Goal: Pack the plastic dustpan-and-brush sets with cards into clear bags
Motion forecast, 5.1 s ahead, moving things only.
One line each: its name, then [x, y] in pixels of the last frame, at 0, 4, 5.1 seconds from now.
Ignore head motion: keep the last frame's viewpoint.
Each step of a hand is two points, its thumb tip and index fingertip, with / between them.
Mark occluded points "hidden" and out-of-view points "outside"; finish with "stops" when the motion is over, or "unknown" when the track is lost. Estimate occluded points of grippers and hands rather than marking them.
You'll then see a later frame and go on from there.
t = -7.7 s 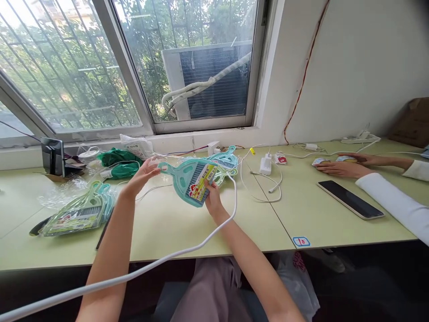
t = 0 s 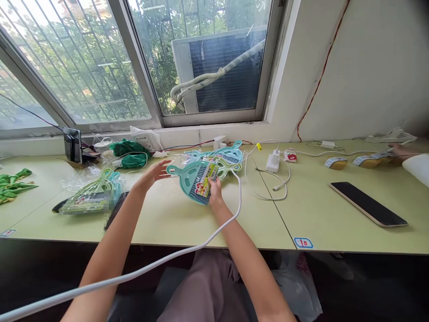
teal dustpan-and-brush set with card: [196, 180] [233, 217] [220, 208]
clear plastic bag: [184, 182] [235, 221] [221, 212]
right hand: [208, 177]/[210, 174] [228, 200]/[222, 192] [221, 195]/[223, 191]

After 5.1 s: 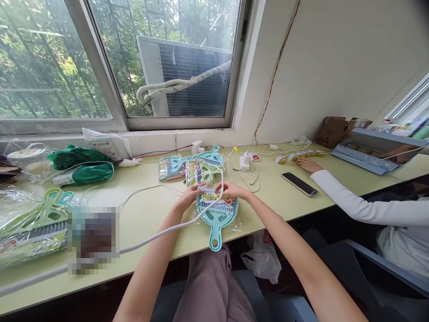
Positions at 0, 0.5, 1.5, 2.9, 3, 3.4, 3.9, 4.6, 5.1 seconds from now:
teal dustpan-and-brush set with card: [217, 209] [215, 209] [212, 215] [208, 223] [206, 221] [207, 221] [209, 215] [209, 213] [214, 206]
clear plastic bag: [219, 213] [217, 212] [213, 218] [208, 227] [207, 225] [208, 225] [210, 219] [210, 217] [215, 209]
right hand: [216, 197]/[216, 193] [218, 197]/[220, 194] [215, 199]/[212, 197] [215, 218]/[204, 208] [214, 218]/[202, 209] [213, 219]/[200, 205] [215, 197]/[206, 195] [217, 195]/[212, 189] [230, 194]/[232, 185]

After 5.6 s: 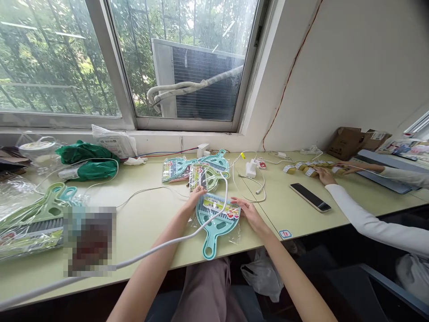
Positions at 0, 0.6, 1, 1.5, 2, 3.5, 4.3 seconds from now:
teal dustpan-and-brush set with card: [217, 217] [218, 219] [218, 223] [228, 221] [236, 223] [239, 194] [248, 207]
clear plastic bag: [219, 221] [219, 221] [219, 226] [229, 224] [236, 224] [239, 194] [248, 205]
right hand: [237, 201]/[232, 203] [233, 198]/[234, 193] [226, 209]/[230, 195] [242, 202]/[242, 193] [239, 182]/[237, 177] unknown

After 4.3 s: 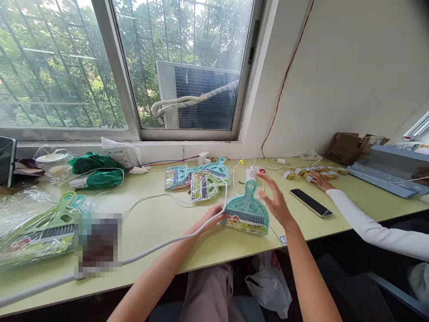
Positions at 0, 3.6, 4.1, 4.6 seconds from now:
teal dustpan-and-brush set with card: [247, 213] [49, 212] [57, 206] [60, 208]
clear plastic bag: [247, 211] [49, 212] [57, 206] [60, 208]
left hand: [231, 216]/[231, 212] [82, 215]/[66, 206] [75, 219]/[78, 207] [145, 203]/[145, 192]
right hand: [263, 194]/[265, 178] [257, 224]/[253, 221] stops

